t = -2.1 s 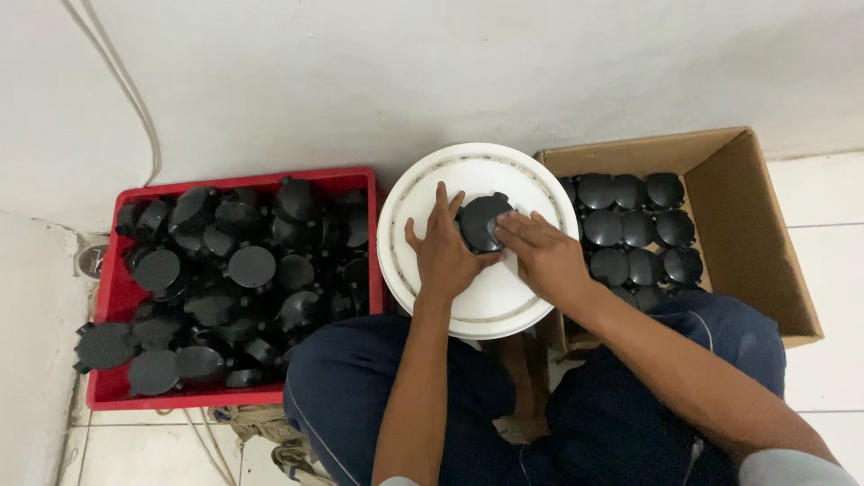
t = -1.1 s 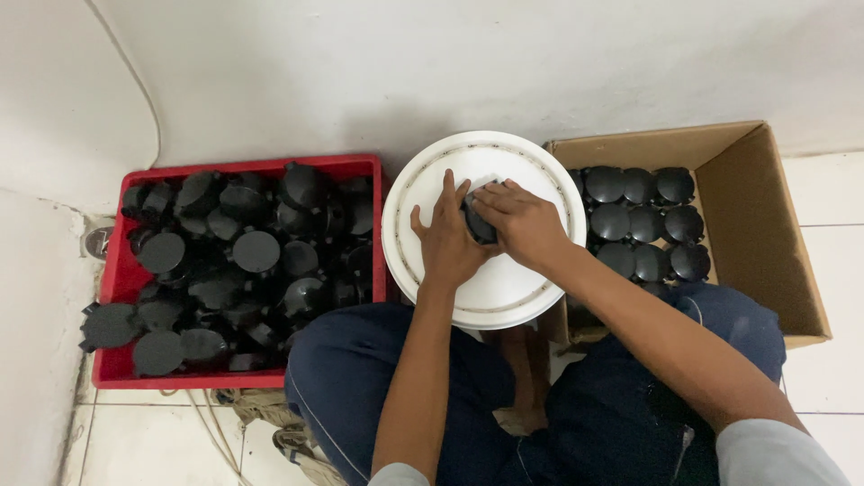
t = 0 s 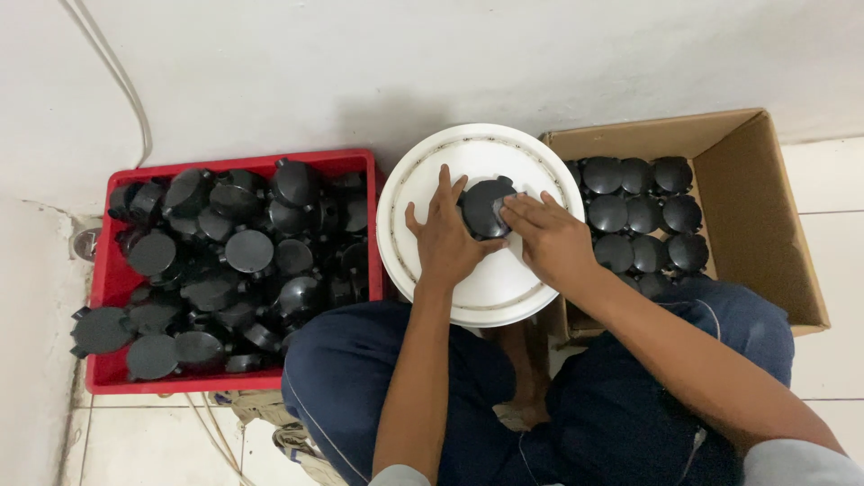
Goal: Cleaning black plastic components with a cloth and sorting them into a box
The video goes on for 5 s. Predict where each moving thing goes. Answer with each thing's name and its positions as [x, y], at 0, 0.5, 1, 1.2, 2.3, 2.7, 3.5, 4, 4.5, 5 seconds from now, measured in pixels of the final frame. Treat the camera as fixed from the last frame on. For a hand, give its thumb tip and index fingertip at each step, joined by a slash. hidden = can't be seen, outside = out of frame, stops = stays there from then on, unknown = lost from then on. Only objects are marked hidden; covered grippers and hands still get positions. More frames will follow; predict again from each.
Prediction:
small blue patterned cloth: [502, 211] [498, 215] [485, 199] [498, 223] [490, 185] [504, 229] [534, 214] [527, 211] [522, 214] [528, 209]
left hand: [503, 246]/[444, 170] [496, 243]/[444, 170] [499, 243]/[445, 170] [498, 242]/[444, 170] [502, 246]/[447, 169] [498, 239]/[447, 170] [513, 236]/[492, 191] [502, 232]/[496, 194] stops
right hand: [523, 224]/[501, 212] [503, 243]/[483, 233] [490, 224]/[473, 213] [509, 246]/[491, 238] [502, 197]/[487, 185] [516, 246]/[500, 240] [528, 207]/[530, 191] [515, 205]/[523, 180] [506, 204]/[523, 192] [519, 200]/[535, 186]

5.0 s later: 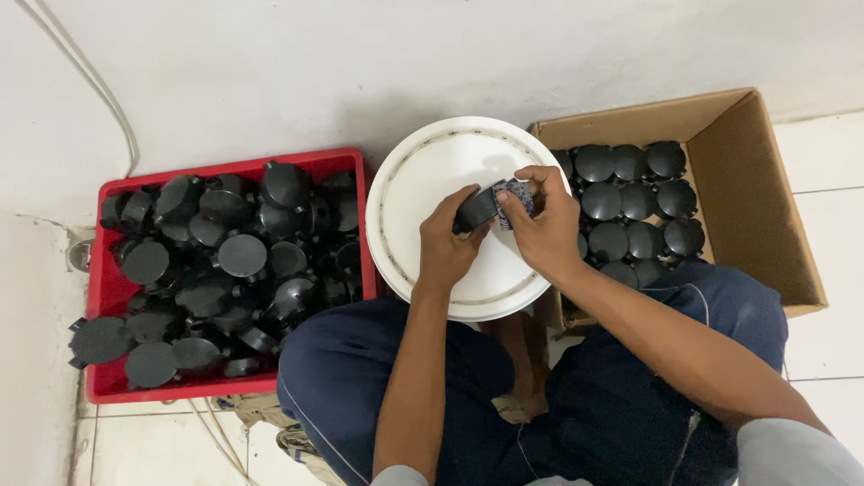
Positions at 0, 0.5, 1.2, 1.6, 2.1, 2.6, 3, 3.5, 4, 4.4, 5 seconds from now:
small blue patterned cloth: [514, 201] [513, 210] [496, 206] [526, 177] [506, 197] [488, 198] [504, 201] [496, 223] [486, 212] [482, 181] [495, 187]
left hand: [491, 221]/[476, 187] [487, 216]/[470, 187] [478, 218]/[476, 188] [487, 220]/[474, 188] [485, 216]/[437, 173] [498, 241]/[451, 173] [494, 245]/[447, 171] [492, 242]/[438, 170] [486, 240]/[430, 170] [494, 242]/[433, 166] [495, 244]/[439, 169]
right hand: [505, 192]/[520, 177] [496, 202]/[518, 181] [480, 206]/[493, 193] [518, 167]/[531, 156] [507, 201]/[512, 168] [498, 200]/[485, 194] [517, 209]/[501, 202] [509, 242]/[491, 238] [492, 239]/[471, 235] [493, 201]/[473, 190] [507, 196]/[489, 187]

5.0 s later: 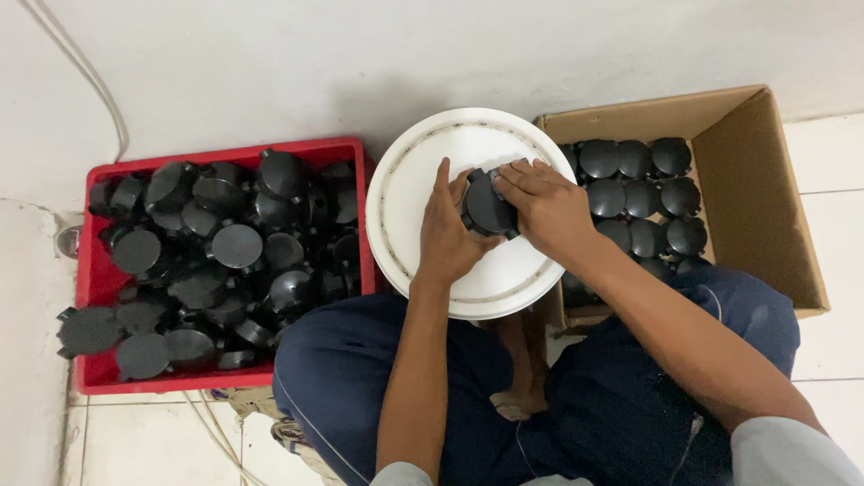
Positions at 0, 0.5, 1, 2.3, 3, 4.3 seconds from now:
small blue patterned cloth: [501, 181] [509, 212] [500, 210] [530, 190] [517, 206] [519, 201]
left hand: [499, 241]/[443, 161] [502, 242]/[441, 159] [497, 240]/[439, 159] [493, 216]/[463, 163] [497, 219]/[489, 184] [494, 223]/[489, 185]
right hand: [513, 191]/[494, 181] [523, 230]/[506, 221] [505, 238]/[488, 236] [516, 198]/[519, 175] [507, 208]/[518, 182] [511, 190]/[530, 191]

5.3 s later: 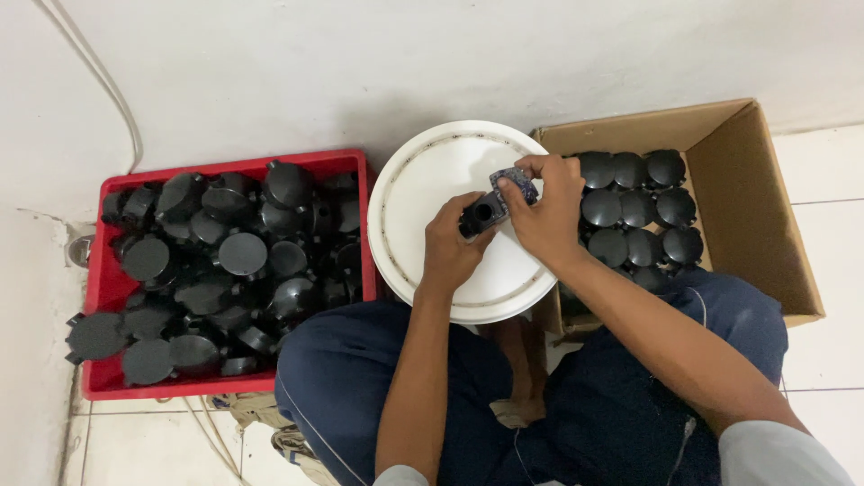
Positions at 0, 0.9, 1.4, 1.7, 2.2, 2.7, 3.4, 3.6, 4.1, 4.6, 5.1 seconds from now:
small blue patterned cloth: [514, 186] [511, 194] [522, 218] [502, 206] [515, 216] [510, 200] [492, 229] [495, 227] [520, 213] [517, 211] [512, 214]
left hand: [494, 226]/[480, 195] [492, 225]/[483, 193] [484, 220]/[470, 190] [485, 223]/[479, 193] [478, 215]/[469, 185] [507, 258]/[491, 215] [489, 224]/[492, 220] [501, 237]/[492, 218] [497, 238]/[486, 195] [502, 230]/[479, 187] [503, 234]/[472, 182]
right hand: [503, 181]/[520, 169] [498, 187]/[511, 176] [507, 210]/[521, 202] [488, 196]/[499, 189] [501, 211]/[519, 198] [522, 202]/[525, 212] [495, 239]/[491, 237] [504, 226]/[498, 222] [517, 198]/[512, 205] [522, 209]/[514, 202] [519, 217]/[507, 210]

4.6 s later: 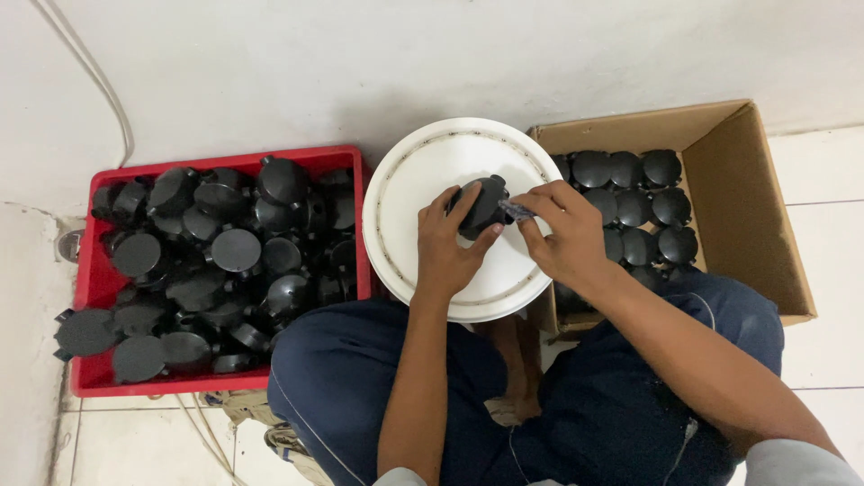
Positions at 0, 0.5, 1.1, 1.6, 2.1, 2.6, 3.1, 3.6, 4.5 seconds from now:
small blue patterned cloth: [516, 211] [511, 214] [526, 225] [520, 221] [526, 216] [540, 182] [533, 208] [517, 222] [541, 207]
left hand: [500, 229]/[478, 186] [501, 233]/[471, 180] [499, 230]/[484, 188] [500, 230]/[482, 185] [490, 224]/[482, 186] [498, 227]/[478, 184] [490, 224]/[478, 189] [470, 213]/[477, 194] [496, 224]/[474, 192]
right hand: [521, 208]/[513, 201] [518, 217]/[506, 209] [521, 214]/[513, 217] [530, 225]/[527, 232] [523, 210]/[520, 212] [532, 177]/[520, 173] [524, 202]/[516, 192] [507, 222]/[500, 222] [530, 208]/[518, 209]

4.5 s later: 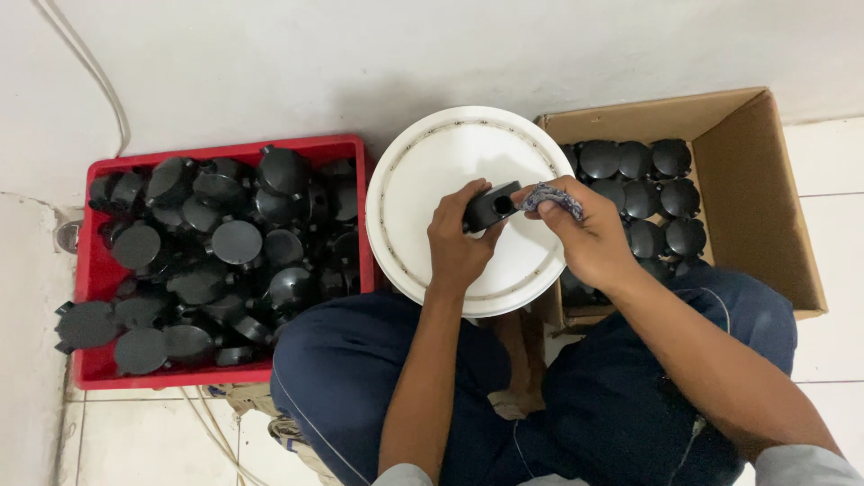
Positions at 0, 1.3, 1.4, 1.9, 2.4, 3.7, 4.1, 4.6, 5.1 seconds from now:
small blue patterned cloth: [552, 201] [555, 196] [552, 190] [502, 192] [499, 187] [476, 196] [513, 194] [526, 210] [516, 189]
left hand: [504, 218]/[482, 185] [510, 210]/[471, 175] [517, 220]/[464, 167] [516, 242]/[469, 176] [515, 250]/[454, 168] [516, 236]/[433, 164] [520, 243]/[439, 162] [527, 236]/[462, 159] [517, 231]/[475, 180]
right hand: [542, 202]/[529, 203] [540, 187]/[540, 186] [536, 185]/[537, 185] [517, 197]/[500, 186] [514, 200]/[496, 184] [493, 217]/[469, 203] [533, 207]/[511, 188] [551, 219]/[524, 211] [540, 200]/[512, 186]

